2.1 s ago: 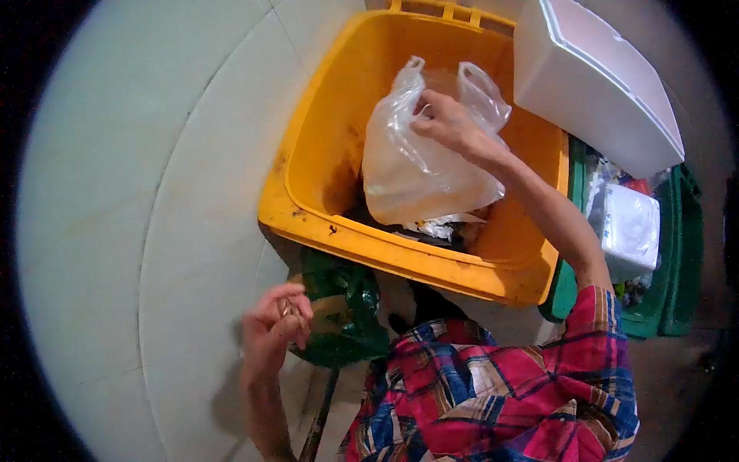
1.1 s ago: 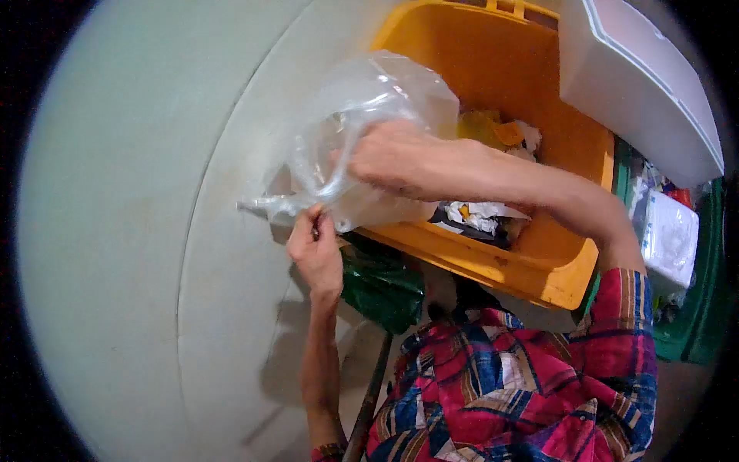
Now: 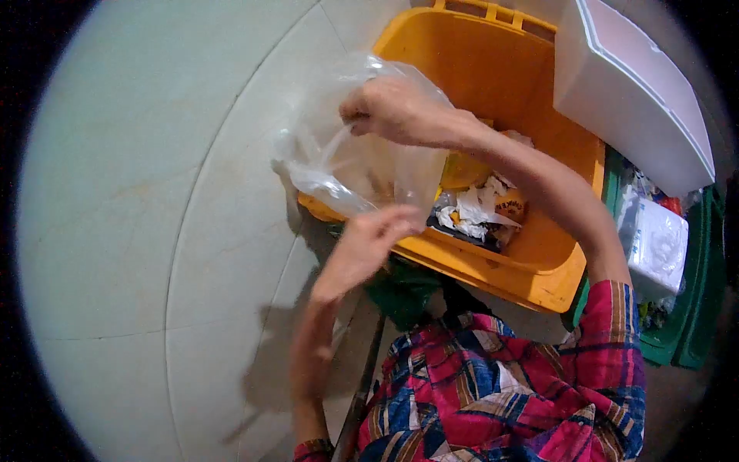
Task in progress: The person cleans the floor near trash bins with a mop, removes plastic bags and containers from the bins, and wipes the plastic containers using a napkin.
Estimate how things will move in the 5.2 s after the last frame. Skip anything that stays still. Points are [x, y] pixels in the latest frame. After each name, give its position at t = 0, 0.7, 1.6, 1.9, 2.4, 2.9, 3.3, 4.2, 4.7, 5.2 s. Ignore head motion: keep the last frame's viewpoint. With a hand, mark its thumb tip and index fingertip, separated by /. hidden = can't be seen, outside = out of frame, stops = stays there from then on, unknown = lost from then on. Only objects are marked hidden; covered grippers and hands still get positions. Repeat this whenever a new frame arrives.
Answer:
clear plastic bag: [364, 156] [382, 173] [386, 140] [394, 143] [399, 145] [415, 166] [421, 169] [434, 179] [468, 177] [439, 184]
round clear plastic tub: hidden hidden hidden hidden [412, 141] [424, 156] [432, 162] [427, 177] [472, 158] [487, 111]
round clear plastic lid: hidden hidden hidden hidden hidden hidden hidden [428, 170] [473, 152] [487, 108]
wooden chopsticks: hidden hidden hidden hidden [388, 131] [420, 152] [434, 163] [440, 140] [440, 160] [440, 180]
left hand: [404, 222]/[407, 214] [331, 165]/[335, 159] [372, 133]/[364, 136] [372, 126]/[362, 112] [353, 150]/[352, 137] [366, 171]/[366, 161] [382, 169]/[384, 164] [376, 156]/[374, 159] [400, 168]/[400, 160] [427, 187]/[429, 171]
right hand: [356, 126]/[358, 122] [350, 142]/[345, 130] [385, 113]/[382, 93] [409, 100]/[405, 81] [442, 106]/[439, 96] [462, 126]/[468, 130] [471, 138]/[470, 130] [450, 159]/[454, 154] [506, 137]/[508, 135] [521, 99]/[521, 107]

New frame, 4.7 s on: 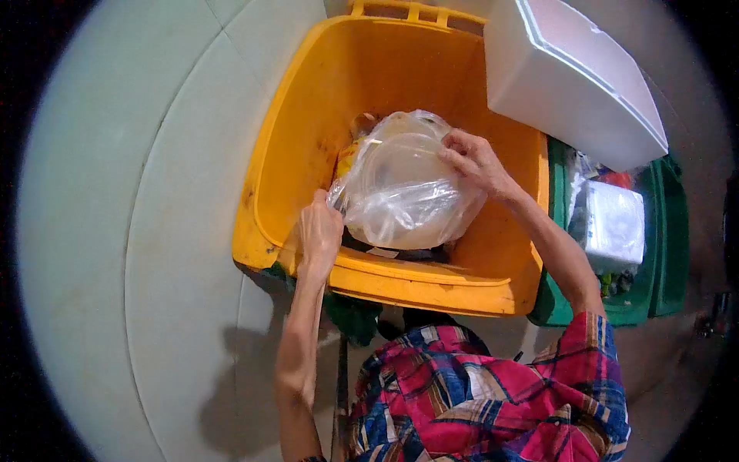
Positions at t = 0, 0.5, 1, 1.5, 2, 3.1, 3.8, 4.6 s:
clear plastic bag: [404, 196] [374, 209] [364, 210] stops
round clear plastic tub: [406, 182] [416, 126] [377, 153] [343, 210] [276, 222] [318, 187] [328, 179] [307, 232]
round clear plastic lid: [406, 176] [417, 122] [392, 138] [353, 176] [291, 184] [339, 145] [424, 209] [438, 170]
wooden chopsticks: [372, 190] [375, 211] hidden hidden hidden hidden hidden hidden
left hand: [331, 206]/[329, 196] [363, 221]/[362, 202] [343, 209]/[343, 202] [272, 237]/[311, 200] [251, 258]/[251, 221] [304, 201]/[281, 189] [319, 193]/[287, 184] [315, 227]/[290, 212]
right hand: [441, 154]/[442, 151] [453, 108]/[454, 115] [416, 138]/[419, 147] [359, 167]/[361, 178] [320, 184]/[316, 173] [372, 131]/[375, 144] [383, 151]/[378, 152] [442, 150]/[442, 149]

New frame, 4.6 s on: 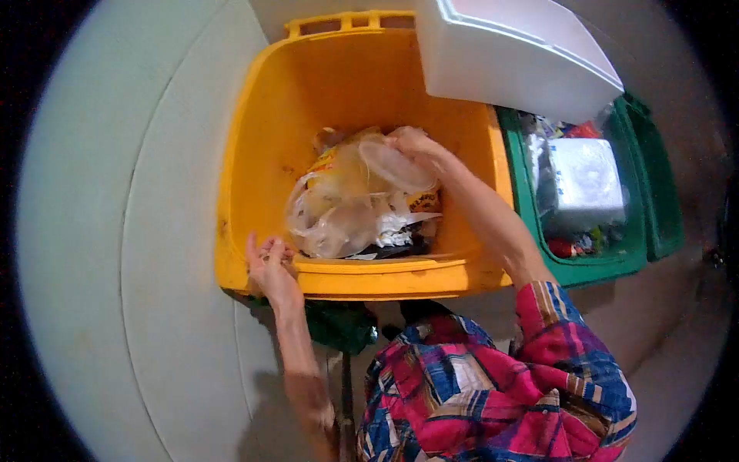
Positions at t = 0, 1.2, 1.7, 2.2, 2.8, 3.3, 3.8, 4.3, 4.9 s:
round clear plastic tub: [274, 245] [275, 217] [239, 256] [246, 270] [260, 276] [266, 279] [258, 281] [260, 237] [244, 247]
round clear plastic lid: [396, 165] [351, 246] [337, 265] [296, 171] [336, 186] [333, 206] [333, 206] [333, 206] hidden
crumpled white napkin: [404, 215] [404, 215] [404, 215] [404, 215] [404, 215] [404, 215] [400, 220] [354, 148] [235, 250]
left hand: [279, 239]/[257, 231] [254, 255]/[265, 229] [215, 311]/[228, 250] [223, 316]/[244, 261] [219, 304]/[247, 262] [219, 288]/[252, 252] [210, 291]/[244, 255] [214, 267]/[244, 241] [214, 264]/[234, 240]
right hand: [394, 145]/[395, 145] [321, 204]/[321, 197] [304, 268]/[281, 258] [276, 134]/[263, 122] [342, 149]/[344, 152] [385, 188]/[388, 178] [399, 213]/[396, 202] [362, 139]/[358, 131] [247, 234]/[235, 231]

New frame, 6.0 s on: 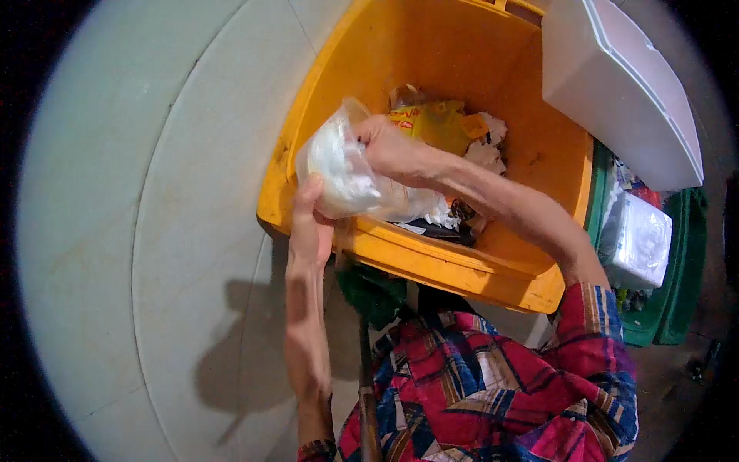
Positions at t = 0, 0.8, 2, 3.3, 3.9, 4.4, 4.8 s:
round clear plastic tub: [344, 164] [370, 163] [277, 232] [287, 252] [287, 267] [290, 278] [273, 317]
round clear plastic lid: hidden hidden [390, 171] [273, 209] [292, 259] [287, 278] [270, 319]
crumpled white napkin: [341, 164] [470, 98] [479, 161] stops
left hand: [318, 178]/[325, 158] [301, 176]/[341, 150] [230, 257]/[267, 211] [247, 296]/[279, 241] [250, 305]/[273, 246] [273, 306]/[277, 274] [264, 349]/[264, 311]
right hand: [341, 163]/[336, 167] [480, 97]/[480, 88] [400, 146]/[399, 145] [314, 162]/[304, 144] [312, 215]/[305, 201] [292, 237]/[297, 229] [271, 296]/[271, 266]

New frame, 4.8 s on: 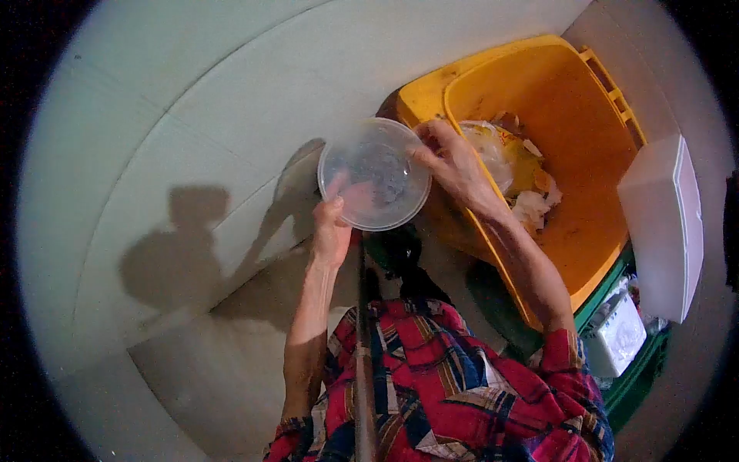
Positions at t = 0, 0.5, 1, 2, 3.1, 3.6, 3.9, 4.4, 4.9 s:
clear plastic bag: [487, 156] [487, 156] [487, 156] [487, 156] [481, 160] [482, 163] [474, 170] [497, 188] [525, 201]
round clear plastic tub: [375, 176] [379, 163] [355, 198] hidden hidden hidden hidden hidden hidden
round clear plastic lid: [375, 173] [379, 161] [349, 201] hidden hidden hidden hidden hidden hidden
left hand: [339, 199]/[346, 173] [294, 205]/[308, 184] [281, 219]/[281, 196] [293, 247]/[294, 223] [392, 252]/[396, 246] [391, 259]/[390, 251] [398, 259]/[394, 253] [396, 257]/[393, 249] [394, 243]/[396, 231]
right hand: [411, 152]/[418, 134] [405, 176]/[412, 135] [365, 225]/[398, 174] [415, 173]/[406, 165] [470, 152]/[469, 150] [470, 186]/[468, 183] [465, 150]/[465, 148] [492, 189]/[491, 184] [526, 200]/[527, 192]

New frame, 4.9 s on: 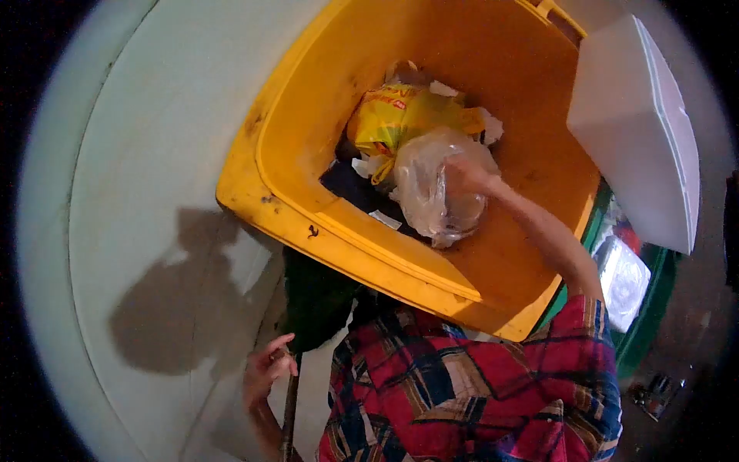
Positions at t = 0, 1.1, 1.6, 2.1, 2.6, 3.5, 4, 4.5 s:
clear plastic bag: [441, 185] [413, 175] [394, 186] [379, 184] [374, 150] stops
rectangular clear lidded food container: hidden [418, 203] [442, 189] [575, 125] [546, 78] [347, 166] [282, 220] [270, 234]
left hand: [289, 361]/[291, 337] [319, 230]/[289, 183] [296, 177]/[293, 185] [318, 195]/[309, 187] [339, 177]/[323, 150] [334, 251]/[344, 216] [265, 268]/[271, 241] [244, 269]/[253, 248]
right hand: [443, 182]/[441, 170] [455, 189]/[431, 168] [483, 185]/[461, 131] [642, 131]/[611, 69] [623, 111]/[591, 63] [430, 190]/[415, 176] [387, 248]/[388, 231] [325, 303]/[302, 303]

